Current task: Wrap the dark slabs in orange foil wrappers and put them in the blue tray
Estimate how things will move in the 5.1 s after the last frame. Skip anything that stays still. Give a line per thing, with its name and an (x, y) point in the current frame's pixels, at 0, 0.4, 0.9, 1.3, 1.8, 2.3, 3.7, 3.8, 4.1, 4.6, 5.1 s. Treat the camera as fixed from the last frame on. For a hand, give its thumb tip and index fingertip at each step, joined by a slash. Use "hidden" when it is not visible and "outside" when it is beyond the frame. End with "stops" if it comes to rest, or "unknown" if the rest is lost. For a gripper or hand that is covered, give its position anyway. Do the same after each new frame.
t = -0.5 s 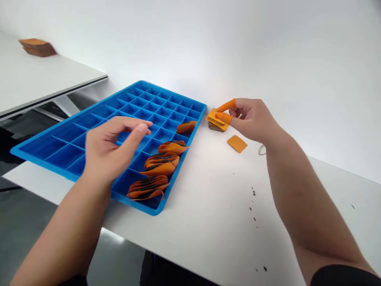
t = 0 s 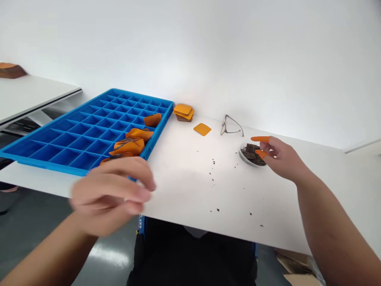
right hand: (258, 152)/(255, 146) (300, 161)/(294, 145) (273, 196)/(269, 200) (268, 204)/(266, 213) (265, 205)/(266, 215) (258, 202)/(261, 208) (249, 196)/(260, 205) (248, 196)/(261, 205) (249, 196)/(260, 205) (252, 193)/(257, 202) (264, 183)/(259, 186)

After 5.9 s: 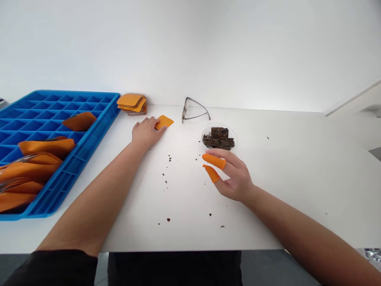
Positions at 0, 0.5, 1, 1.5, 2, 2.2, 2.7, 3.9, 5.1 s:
orange foil wrapper: (164, 122) (162, 123) (158, 122) (157, 115) (179, 127) (193, 151) (197, 163) (202, 165) (203, 149)
left hand: (164, 126)/(159, 122) (162, 128)/(158, 121) (161, 127)/(153, 117) (159, 120)/(157, 110) (182, 132)/(181, 121) (193, 156)/(199, 143) (197, 167)/(196, 145) (196, 166)/(194, 168) (193, 169)/(192, 156)
right hand: (210, 167)/(204, 159) (210, 168)/(202, 162) (208, 169)/(202, 162) (207, 169)/(201, 163) (219, 155)/(221, 137) (213, 162)/(214, 142) (212, 163)/(210, 157) (216, 165)/(213, 163) (213, 159)/(212, 171)

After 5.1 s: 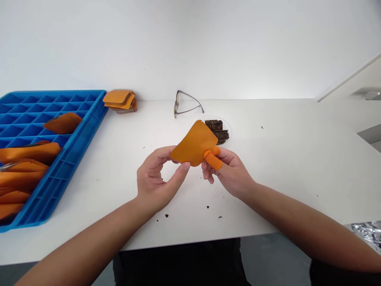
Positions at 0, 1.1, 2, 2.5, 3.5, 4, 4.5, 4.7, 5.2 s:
orange foil wrapper: (195, 144) (181, 168) (189, 167) (195, 156) (215, 171) (210, 181) (199, 213) (196, 210) (196, 205)
left hand: (187, 165)/(183, 152) (190, 168)/(189, 154) (198, 169)/(196, 170) (195, 171)/(192, 155) (204, 183)/(201, 158) (214, 220)/(215, 170) (211, 262)/(214, 212) (202, 272)/(232, 204) (212, 266)/(207, 201)
right hand: (206, 154)/(206, 165) (202, 170)/(198, 158) (202, 165)/(198, 160) (211, 159)/(206, 160) (204, 175)/(211, 171) (200, 187)/(201, 186) (195, 216)/(208, 212) (199, 211)/(200, 208) (189, 211)/(193, 205)

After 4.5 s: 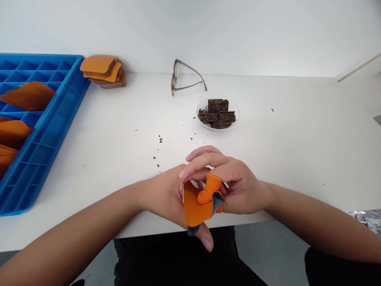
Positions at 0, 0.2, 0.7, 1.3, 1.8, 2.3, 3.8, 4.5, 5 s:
orange foil wrapper: (200, 207) (197, 204) (196, 198) (187, 197) (187, 191) (185, 178) (193, 171) (192, 176) (192, 175)
left hand: (214, 262)/(218, 207) (203, 272)/(243, 200) (217, 273)/(210, 193) (208, 253)/(199, 194) (212, 232)/(205, 195) (210, 205)/(202, 189) (190, 181)/(194, 181) (195, 180)/(210, 164) (206, 191)/(210, 163)
right hand: (196, 211)/(211, 206) (200, 207)/(202, 202) (188, 204)/(193, 197) (190, 191)/(189, 187) (192, 185)/(193, 185) (200, 173)/(199, 178) (205, 178)/(197, 181) (208, 175)/(197, 177) (207, 173)/(200, 175)

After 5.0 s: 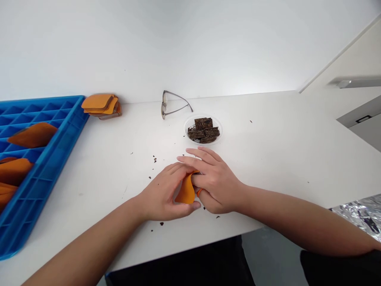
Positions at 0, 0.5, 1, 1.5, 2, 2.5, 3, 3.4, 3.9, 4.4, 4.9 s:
orange foil wrapper: (186, 190) (182, 186) (177, 182) (177, 179) (180, 185) (178, 180) (178, 179) (177, 183) (179, 185) stops
left hand: (200, 203)/(201, 176) (187, 187)/(195, 177) (185, 185)/(193, 170) (187, 205)/(189, 168) (194, 208)/(195, 170) (192, 204)/(190, 172) (196, 194)/(192, 166) (196, 201)/(188, 179) (188, 185)/(186, 182) (192, 185)/(189, 179) (191, 185)/(189, 177)
right hand: (199, 186)/(194, 189) (199, 189)/(189, 192) (203, 183)/(190, 187) (200, 183)/(189, 187) (197, 184)/(186, 193) (196, 169)/(176, 188) (199, 177)/(178, 185) (196, 186)/(172, 191) (190, 196)/(189, 192) (209, 172)/(192, 168) (213, 119)/(207, 115)

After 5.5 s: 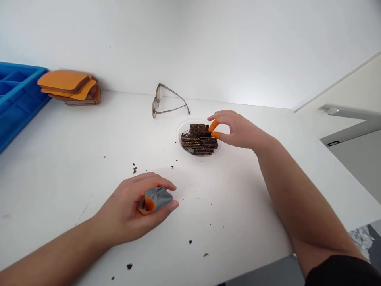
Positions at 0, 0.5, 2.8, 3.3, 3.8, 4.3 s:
orange foil wrapper: (155, 200) (158, 200) (155, 188) (160, 197) (160, 193) (159, 193)
dark square slab: (200, 130) (199, 130) hidden hidden (199, 138) (200, 130)
left hand: (172, 201)/(173, 191) (176, 200)/(175, 191) (170, 193)/(168, 183) (162, 207)/(178, 180) (163, 201)/(175, 173) (163, 199)/(177, 172)

